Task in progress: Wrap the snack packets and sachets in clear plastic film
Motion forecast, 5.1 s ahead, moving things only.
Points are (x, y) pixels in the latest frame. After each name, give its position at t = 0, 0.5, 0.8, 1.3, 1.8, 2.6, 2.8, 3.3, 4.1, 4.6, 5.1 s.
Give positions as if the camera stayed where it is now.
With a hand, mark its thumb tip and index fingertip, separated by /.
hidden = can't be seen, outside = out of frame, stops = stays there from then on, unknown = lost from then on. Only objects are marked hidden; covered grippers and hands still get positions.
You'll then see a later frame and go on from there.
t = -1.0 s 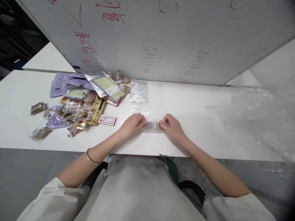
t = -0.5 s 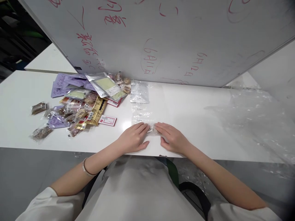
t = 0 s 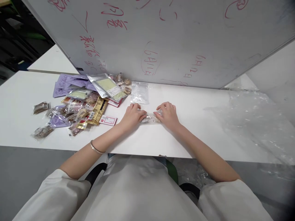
snack packet rolled in clear film: (150, 118) (152, 124) (152, 124) (152, 121) (152, 120) (155, 124) (160, 129) outside hidden hidden hidden
large clear plastic film sheet: (254, 123) (254, 123) (254, 123) (254, 123) (254, 123) (254, 123) (254, 123) (254, 123) (212, 118) (188, 121) (157, 115)
left hand: (146, 115)/(146, 114) (143, 123)/(147, 120) (146, 127)/(148, 120) (146, 121)/(146, 115) (147, 121)/(148, 115) (151, 119)/(154, 114) (158, 126)/(160, 119) (160, 123)/(167, 109) (158, 119)/(155, 96) (133, 122)/(136, 116) (104, 101)/(107, 106)
right hand: (155, 111)/(157, 111) (160, 123)/(159, 123) (159, 123)/(158, 121) (159, 117)/(162, 117) (162, 117)/(160, 116) (165, 131)/(160, 121) (172, 136)/(165, 123) (293, 86)/outside (167, 110)/(160, 110) (173, 123)/(173, 109) (194, 99)/(202, 107)

